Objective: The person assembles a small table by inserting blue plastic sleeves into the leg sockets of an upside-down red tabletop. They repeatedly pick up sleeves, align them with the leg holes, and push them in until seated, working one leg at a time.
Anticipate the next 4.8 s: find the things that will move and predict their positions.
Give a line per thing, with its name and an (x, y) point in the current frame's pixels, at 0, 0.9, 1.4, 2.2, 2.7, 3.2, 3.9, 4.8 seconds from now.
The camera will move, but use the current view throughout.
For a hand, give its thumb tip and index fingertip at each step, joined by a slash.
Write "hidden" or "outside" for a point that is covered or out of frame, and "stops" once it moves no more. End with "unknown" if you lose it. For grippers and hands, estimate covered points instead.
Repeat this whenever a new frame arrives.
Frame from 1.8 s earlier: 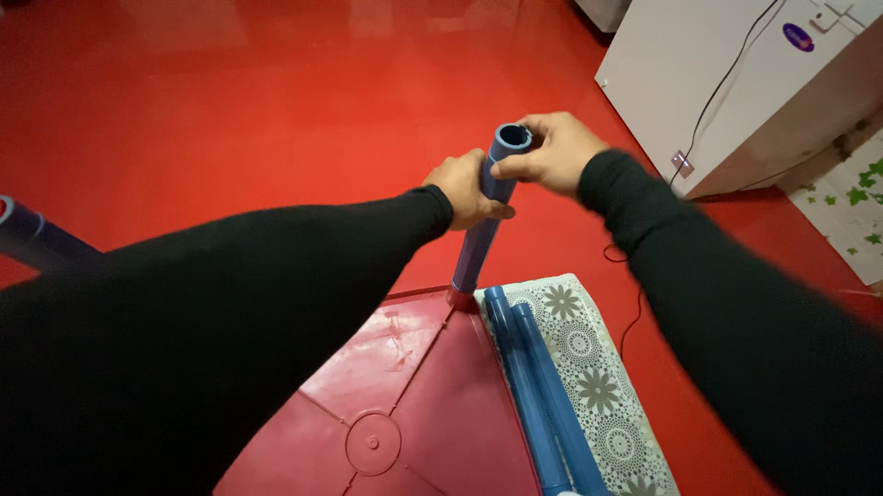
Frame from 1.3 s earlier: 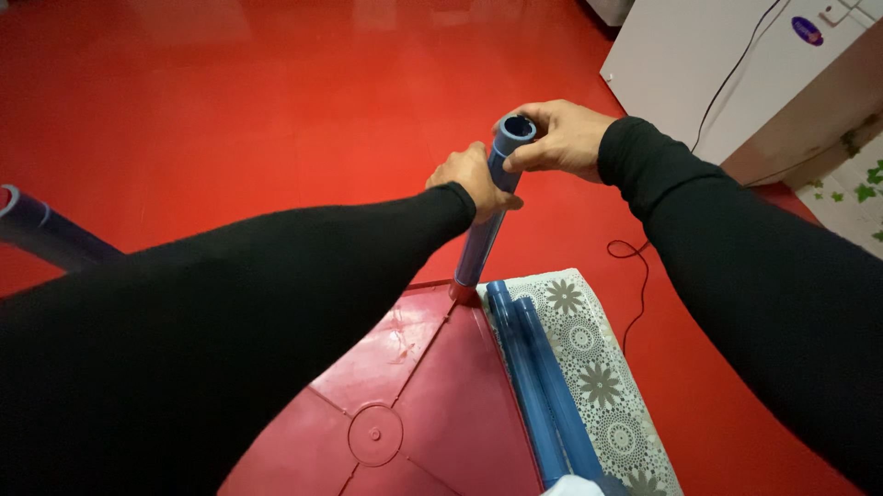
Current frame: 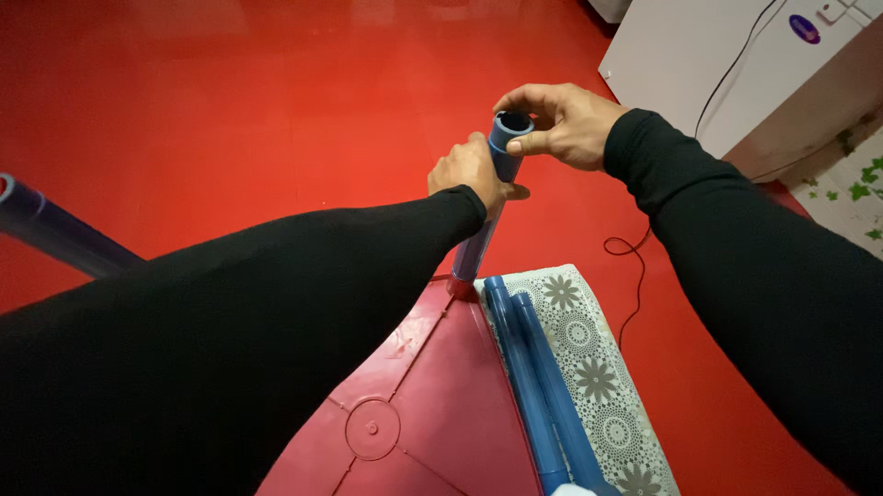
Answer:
left hand: (524, 196)/(479, 162) (502, 195)/(503, 164) (495, 213)/(467, 153) (446, 382)/(426, 283) (478, 371)/(460, 279) (546, 359)/(525, 282) (532, 377)/(518, 352) (541, 371)/(526, 365)
right hand: (509, 150)/(497, 113) (486, 159)/(512, 130) (485, 188)/(540, 124) (450, 389)/(484, 287) (485, 371)/(528, 280) (537, 360)/(584, 295) (532, 388)/(558, 386) (529, 395)/(551, 382)

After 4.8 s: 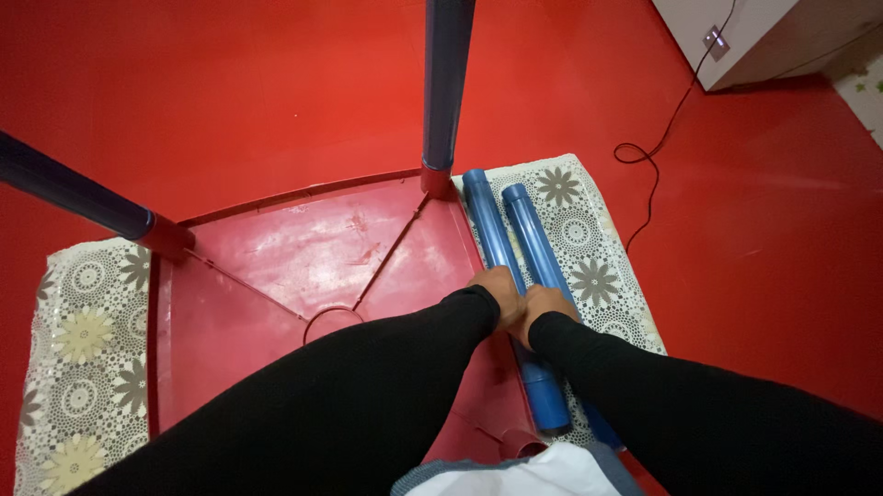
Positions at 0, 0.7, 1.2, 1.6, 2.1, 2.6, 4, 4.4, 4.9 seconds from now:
blue plastic table leg: (512, 296) (532, 255) (524, 280) (292, 313) hidden hidden outside outside outside
left hand: (518, 299)/(502, 291) (540, 269)/(505, 253) (556, 296)/(500, 261) (349, 343)/(297, 252) outside outside outside outside outside
right hand: (503, 327)/(531, 310) (529, 296)/(562, 289) (503, 343)/(544, 310) (316, 407)/(361, 320) unknown

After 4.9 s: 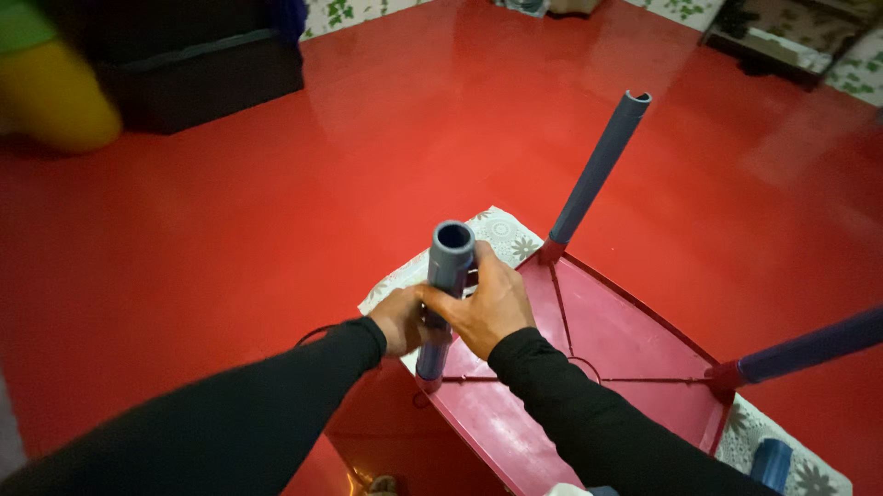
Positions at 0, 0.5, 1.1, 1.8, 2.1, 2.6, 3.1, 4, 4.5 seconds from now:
blue plastic table leg: (441, 306) (432, 312) (441, 321) (448, 315) (445, 319) (445, 328) (452, 327) stops
left hand: (445, 336)/(456, 299) (446, 338)/(456, 304) (452, 334)/(464, 295) (471, 316)/(436, 297) (453, 326)/(464, 275) (454, 331)/(465, 305) (496, 311)/(459, 289) (452, 331)/(462, 311) (492, 312)/(458, 288)
right hand: (420, 291)/(457, 263) (410, 281)/(451, 263) (417, 296)/(450, 273) (467, 314)/(430, 270) (423, 295)/(471, 232) (430, 301)/(453, 272) (471, 308)/(431, 274) (436, 294)/(470, 269) (475, 299)/(441, 269)

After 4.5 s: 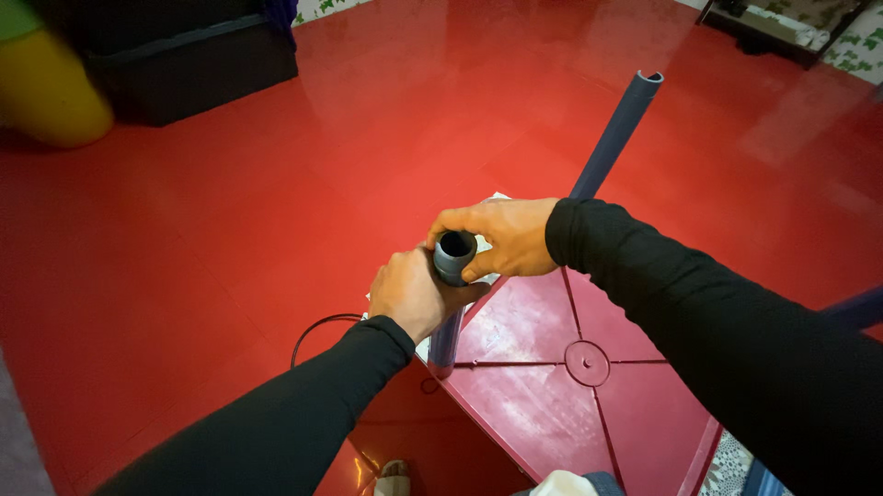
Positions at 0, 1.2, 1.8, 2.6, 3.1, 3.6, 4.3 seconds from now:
left hand: (487, 291)/(453, 268) (443, 320)/(454, 301) (487, 308)/(453, 265) (433, 322)/(448, 308) (479, 314)/(457, 278) (480, 338)/(451, 278) (440, 320)/(454, 305)
right hand: (468, 277)/(433, 248) (424, 279)/(457, 255) (466, 291)/(428, 258) (423, 279)/(462, 256) (470, 292)/(437, 262) (453, 307)/(443, 216) (432, 275)/(473, 262)

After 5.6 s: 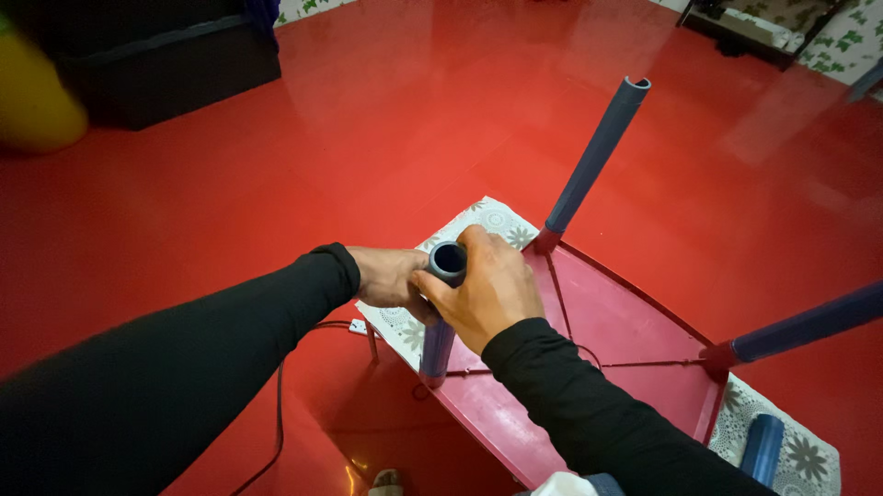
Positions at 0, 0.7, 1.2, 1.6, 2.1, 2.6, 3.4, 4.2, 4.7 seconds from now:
left hand: (432, 326)/(446, 311) (484, 321)/(439, 284) (425, 345)/(450, 280) (427, 325)/(441, 312) (465, 326)/(449, 291) (479, 331)/(450, 282) (434, 335)/(451, 310) (449, 338)/(449, 274) (424, 325)/(439, 307)
right hand: (416, 276)/(461, 260) (468, 292)/(426, 272) (420, 288)/(459, 213) (411, 282)/(459, 261) (454, 297)/(439, 257) (463, 296)/(425, 253) (428, 292)/(459, 266) (437, 302)/(442, 198) (410, 287)/(454, 259)

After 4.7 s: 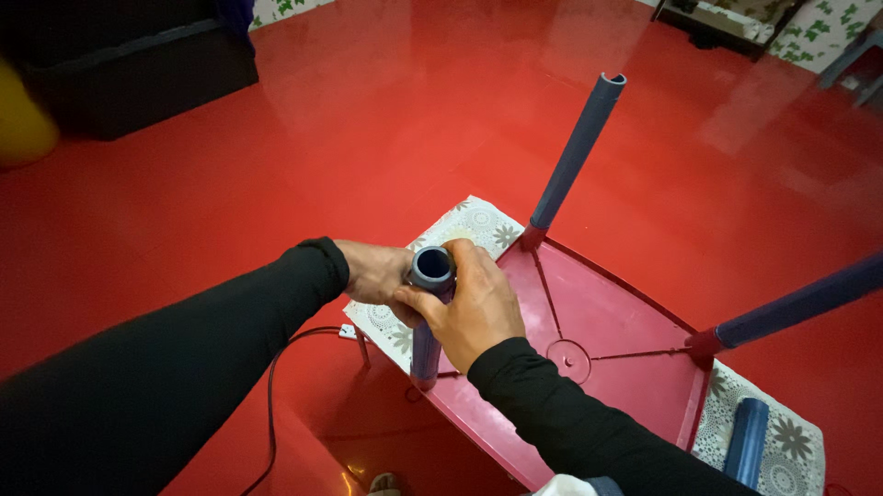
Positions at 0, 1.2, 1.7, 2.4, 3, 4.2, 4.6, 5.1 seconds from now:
blue plastic table leg: (428, 320) (433, 322) (436, 316) (445, 312) (418, 299) hidden hidden hidden
left hand: (415, 328)/(430, 310) (420, 346)/(447, 309) (436, 324)/(447, 304) (471, 343)/(414, 314) (532, 388)/(521, 305) (790, 477)/(809, 391) outside/(833, 434) outside/(776, 450)
right hand: (399, 292)/(443, 262) (407, 294)/(476, 204) (417, 289)/(447, 254) (456, 320)/(440, 214) (516, 317)/(556, 246) (789, 481)/outside outside outside

